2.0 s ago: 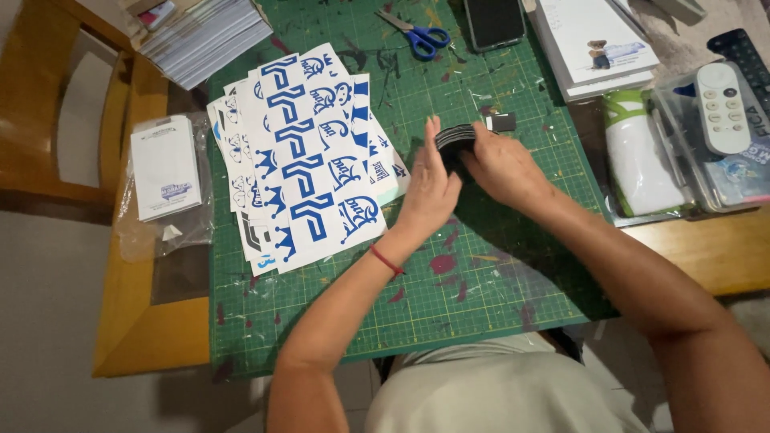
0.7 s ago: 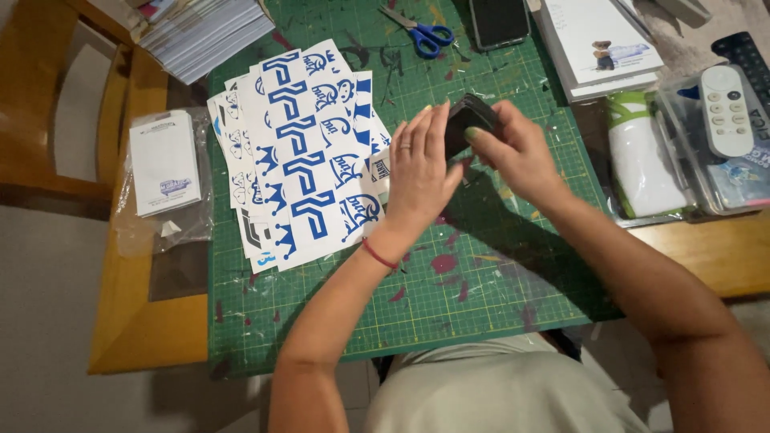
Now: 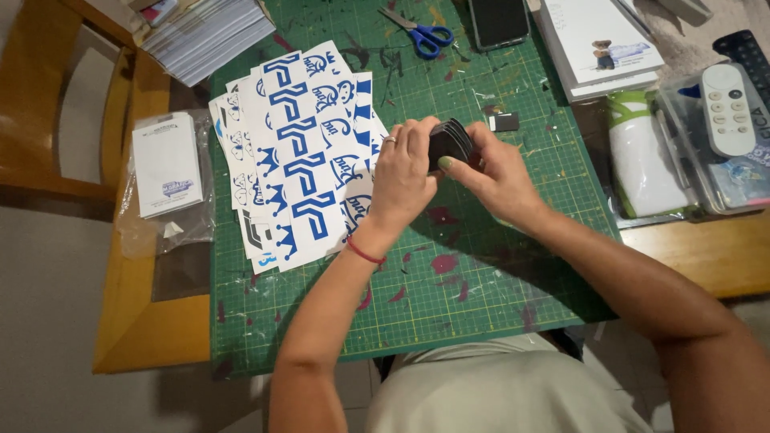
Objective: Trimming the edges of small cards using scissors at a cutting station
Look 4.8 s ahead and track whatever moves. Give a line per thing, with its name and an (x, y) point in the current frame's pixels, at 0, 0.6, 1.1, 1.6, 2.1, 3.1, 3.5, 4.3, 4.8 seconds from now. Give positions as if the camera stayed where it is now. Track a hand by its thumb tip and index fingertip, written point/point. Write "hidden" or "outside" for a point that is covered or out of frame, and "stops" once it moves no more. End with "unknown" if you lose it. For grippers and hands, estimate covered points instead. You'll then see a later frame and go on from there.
stack of small black cards: (449, 143) (454, 149) (448, 163) (418, 140) (408, 130) stops
blue-handled scissors: (419, 35) (419, 35) (419, 35) (419, 35) (413, 31) (421, 39) (416, 44) (455, 172) (454, 171)
left hand: (445, 167)/(436, 120) (432, 163)/(440, 128) (440, 166)/(444, 137) (408, 159)/(406, 113) (405, 154)/(395, 110) stops
right hand: (446, 162)/(457, 154) (450, 160)/(453, 160) (464, 151)/(444, 150) (459, 101)/(452, 97) (429, 39)/(437, 36) (442, 58)/(440, 62) (443, 52)/(441, 32) (451, 197)/(453, 180) (451, 195)/(453, 181)

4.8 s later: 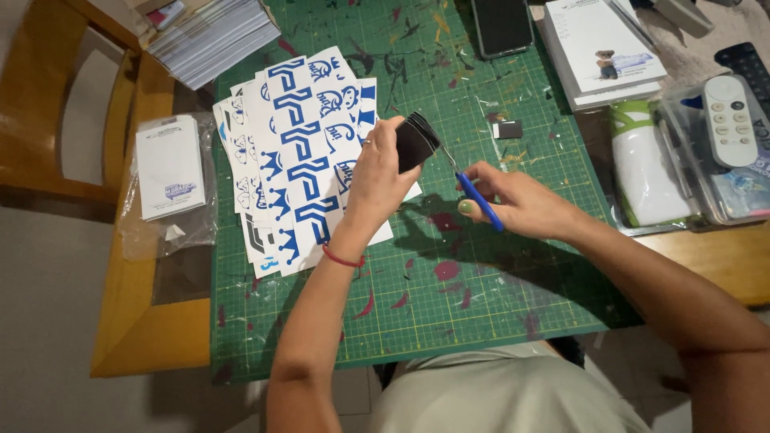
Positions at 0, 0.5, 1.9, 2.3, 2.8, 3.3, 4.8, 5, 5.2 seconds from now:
stack of small black cards: (414, 142) (416, 143) (420, 146) (424, 149) (416, 143) (410, 146) (468, 169) stops
blue-handled scissors: (463, 180) (465, 175) (473, 170) (475, 169) (481, 173) (468, 168) (480, 156) (494, 149) (485, 155)
left hand: (417, 163)/(404, 122) (421, 162)/(406, 122) (425, 167)/(412, 127) (429, 173)/(417, 130) (426, 161)/(406, 119) (421, 161)/(398, 120) (478, 186)/(464, 175) (475, 183)/(462, 172) (467, 182)/(461, 166)
right hand: (460, 204)/(460, 190) (464, 200)/(462, 187) (469, 201)/(472, 189) (471, 200)/(476, 187) (471, 206)/(478, 174) (462, 205)/(488, 174) (479, 179)/(481, 143) (479, 184)/(490, 149) (483, 183)/(491, 155)

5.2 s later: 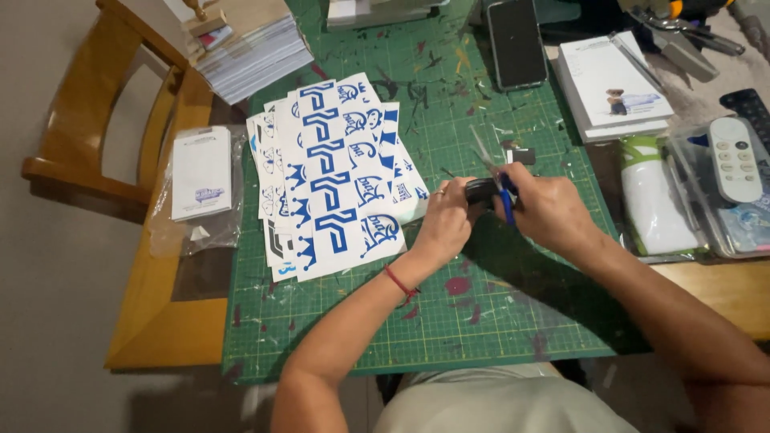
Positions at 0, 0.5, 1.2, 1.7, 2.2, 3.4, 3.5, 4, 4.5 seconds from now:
stack of small black cards: (481, 191) (488, 180) (480, 175) (445, 166) (443, 167) (450, 172) (464, 182) (481, 194) (482, 195)
blue-handled scissors: (499, 179) (528, 159) (525, 161) (515, 174) (500, 193) (513, 181) (538, 164) (529, 166) (528, 166)
left hand: (480, 205)/(475, 189) (480, 197)/(478, 178) (470, 202)/(467, 153) (441, 190)/(431, 144) (431, 191)/(425, 146) (438, 194)/(433, 154) (447, 206)/(452, 161) (455, 219)/(471, 172) (455, 216)/(472, 173)
right hand: (496, 207)/(505, 180) (502, 192)/(512, 164) (488, 187)/(503, 164) (492, 201)/(501, 183) (483, 214)/(500, 183) (493, 209)/(499, 182) (502, 193)/(511, 162) (503, 187)/(512, 159) (505, 185)/(512, 159)

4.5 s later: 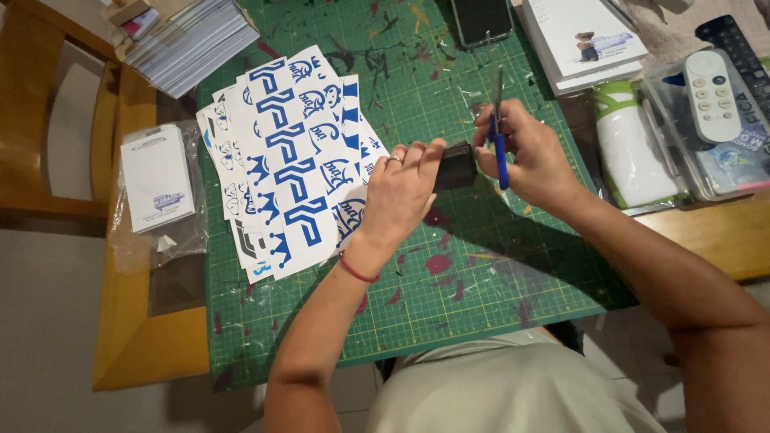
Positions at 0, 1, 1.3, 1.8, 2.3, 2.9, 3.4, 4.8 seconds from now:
stack of small black cards: (454, 166) (457, 167) (456, 168) (456, 170) (458, 171) (462, 173) (462, 171) (396, 141)
blue-handled scissors: (497, 130) (495, 129) (498, 126) (500, 126) (502, 116) (508, 109) (497, 121) (454, 161)
left hand: (429, 191)/(439, 144) (430, 190)/(446, 139) (430, 193)/(446, 139) (433, 194)/(447, 139) (437, 199)/(450, 142) (446, 202)/(455, 147) (443, 197)/(453, 145) (407, 153)/(377, 113)
right hand: (475, 153)/(479, 124) (476, 154)/(480, 125) (474, 150)/(481, 121) (478, 149)/(482, 121) (475, 149)/(481, 117) (482, 150)/(484, 116) (481, 153)/(483, 121) (446, 199)/(468, 163)

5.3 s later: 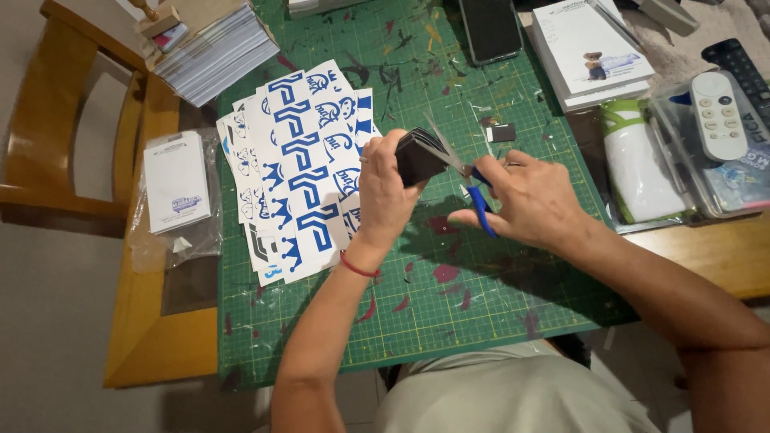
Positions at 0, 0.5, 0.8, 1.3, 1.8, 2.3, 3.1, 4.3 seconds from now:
stack of small black cards: (419, 158) (417, 161) (417, 160) (428, 169) (432, 171) (430, 167) (442, 172) (474, 159)
blue-handled scissors: (466, 173) (469, 176) (471, 174) (473, 174) (475, 174) (479, 171) (480, 167) (504, 152)
left hand: (430, 169)/(403, 132) (428, 169)/(402, 136) (423, 172)/(403, 136) (433, 178)/(418, 146) (439, 181)/(422, 149) (439, 180)/(418, 149) (443, 190)/(434, 153) (471, 181)/(455, 158)
right hand: (451, 218)/(480, 174) (455, 214)/(484, 183) (461, 208)/(489, 183) (470, 206)/(492, 180) (474, 204)/(498, 179) (484, 197)/(501, 176) (478, 194)/(502, 176) (479, 166)/(493, 150)

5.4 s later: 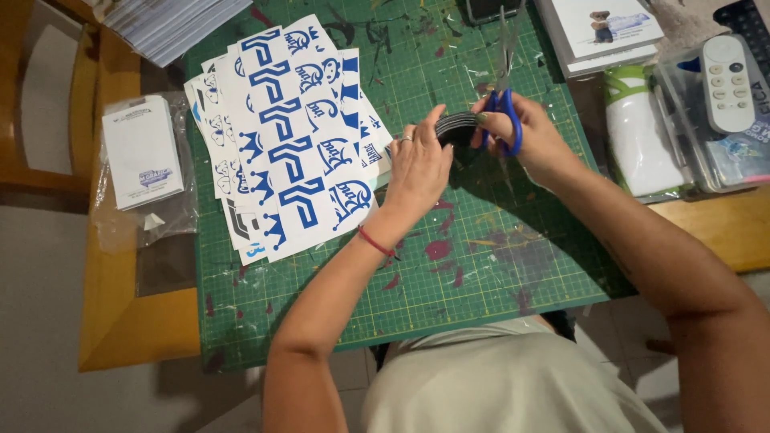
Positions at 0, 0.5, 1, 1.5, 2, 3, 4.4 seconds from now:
stack of small black cards: (457, 129) (466, 126) (466, 124) (460, 125) (458, 128) (457, 129) (429, 117)
blue-handled scissors: (502, 94) (502, 91) (504, 90) (498, 90) (504, 90) (498, 93) (554, 80)
left hand: (446, 149)/(442, 105) (444, 131)/(468, 111) (441, 131)/(465, 115) (439, 132)/(467, 111) (447, 139)/(441, 100) (448, 147)/(446, 108) (428, 130)/(416, 114)
right hand: (477, 117)/(474, 113) (477, 116)/(473, 116) (480, 109)/(475, 112) (477, 106)/(475, 118) (479, 106)/(478, 116) (477, 112)/(473, 121) (534, 100)/(557, 71)

